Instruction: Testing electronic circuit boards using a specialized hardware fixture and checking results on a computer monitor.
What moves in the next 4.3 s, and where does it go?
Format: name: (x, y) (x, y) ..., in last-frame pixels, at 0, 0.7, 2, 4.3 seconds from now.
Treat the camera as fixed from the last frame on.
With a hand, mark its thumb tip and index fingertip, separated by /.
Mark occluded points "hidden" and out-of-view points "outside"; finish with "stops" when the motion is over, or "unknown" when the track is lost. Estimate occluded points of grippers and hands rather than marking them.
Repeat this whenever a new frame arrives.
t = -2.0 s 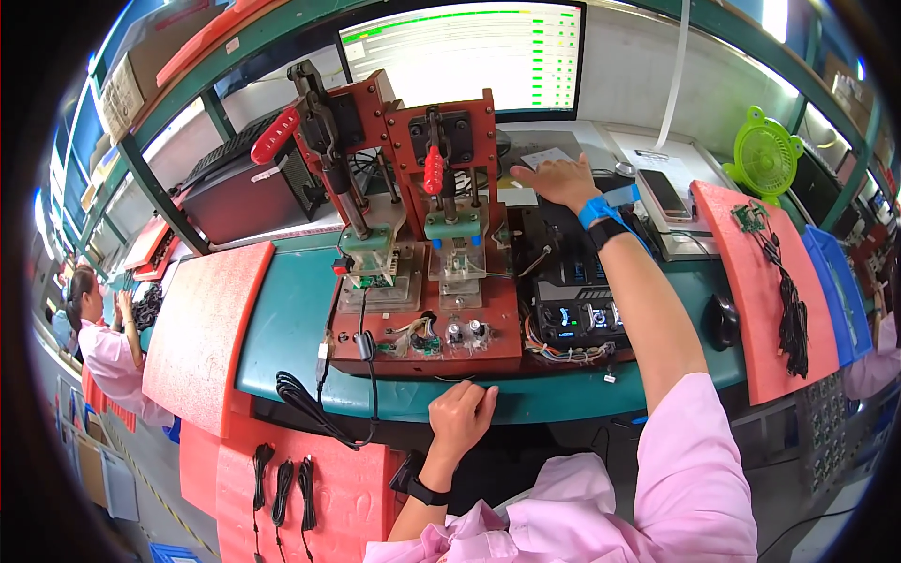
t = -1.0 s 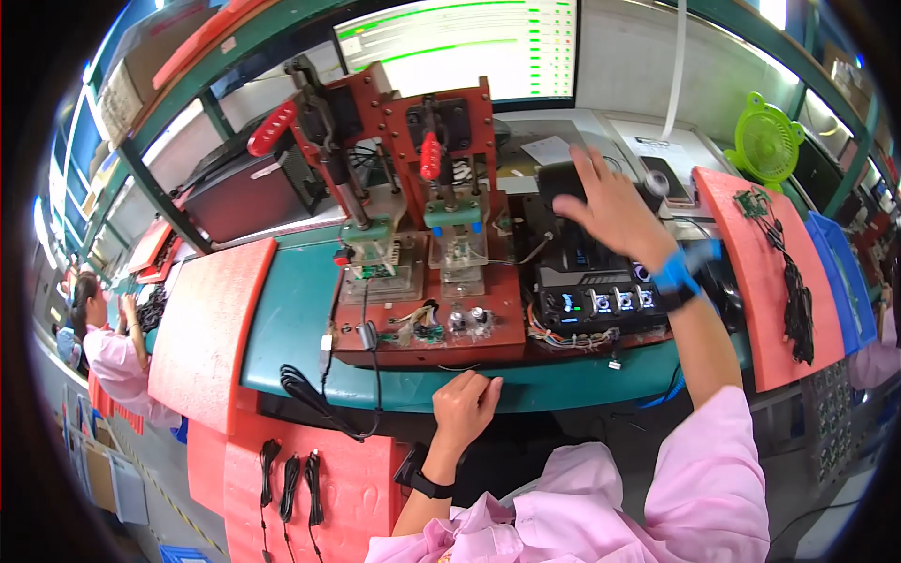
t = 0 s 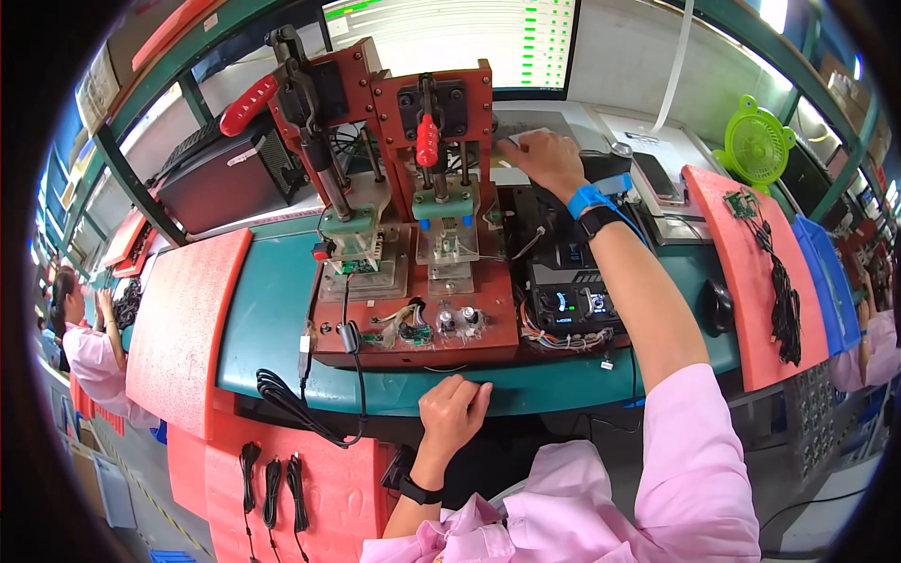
right hand: (500, 148)/(526, 159) (507, 151)/(531, 160) (720, 292)/(731, 281) (707, 305)/(712, 285)

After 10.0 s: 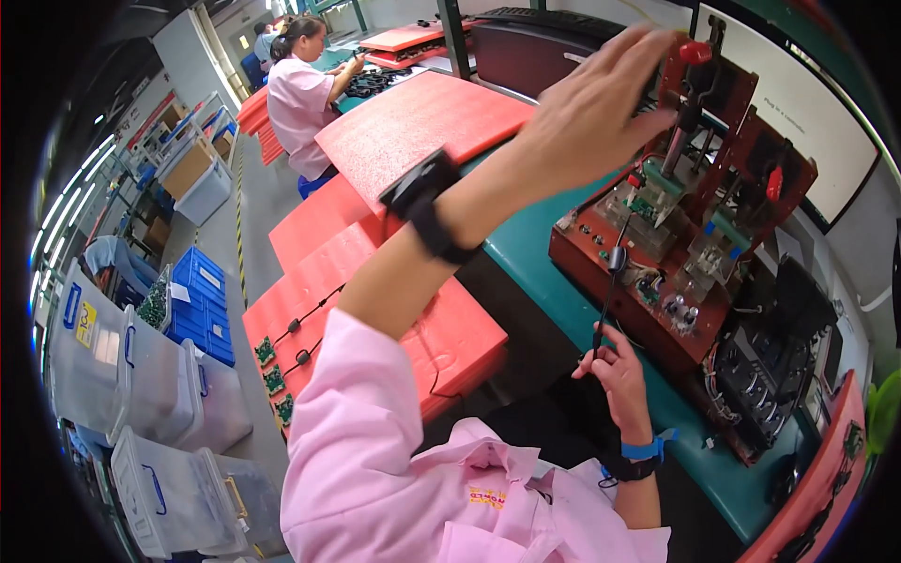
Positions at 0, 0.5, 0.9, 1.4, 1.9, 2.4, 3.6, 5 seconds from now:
green circuit board with black cable: (642, 205) (634, 203) (644, 202) (659, 202) (655, 197) (298, 251) (295, 435) (306, 438)
left hand: (675, 112)/(671, 45) outside outside (610, 201)/(633, 168) (639, 204)/(657, 180) (280, 276)/(250, 239) (312, 443)/(292, 448) (290, 455)/(288, 457)
right hand: (596, 367)/(597, 327) (570, 373)/(577, 330) (563, 379)/(569, 337) (616, 351)/(629, 286) (581, 356)/(592, 301) (531, 415)/(518, 372) (432, 358)/(419, 343) (484, 337)/(483, 306)

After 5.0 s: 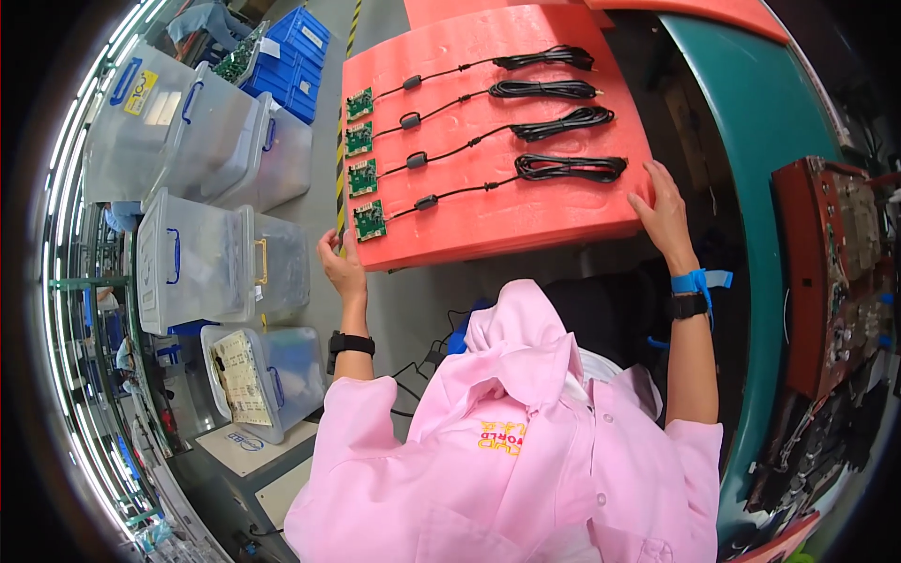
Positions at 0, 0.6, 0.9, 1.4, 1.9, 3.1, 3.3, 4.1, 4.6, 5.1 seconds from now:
green circuit board with black cable: hidden hidden hidden hidden hidden hidden hidden (694, 280) (783, 227) (812, 242)
left hand: (340, 235)/(335, 237) (396, 261)/(397, 257) (393, 264)/(392, 263) (382, 277)/(390, 282) (689, 288)/(661, 292) (774, 355)/(759, 344) (781, 347)/(764, 341) (805, 297)/(799, 130) (753, 241)/(793, 178) (781, 228)/(818, 203)
right hand: (633, 197)/(650, 164) (656, 208)/(663, 188) (671, 213)/(677, 196) (682, 236)/(691, 215) (728, 521)/(741, 520) unknown

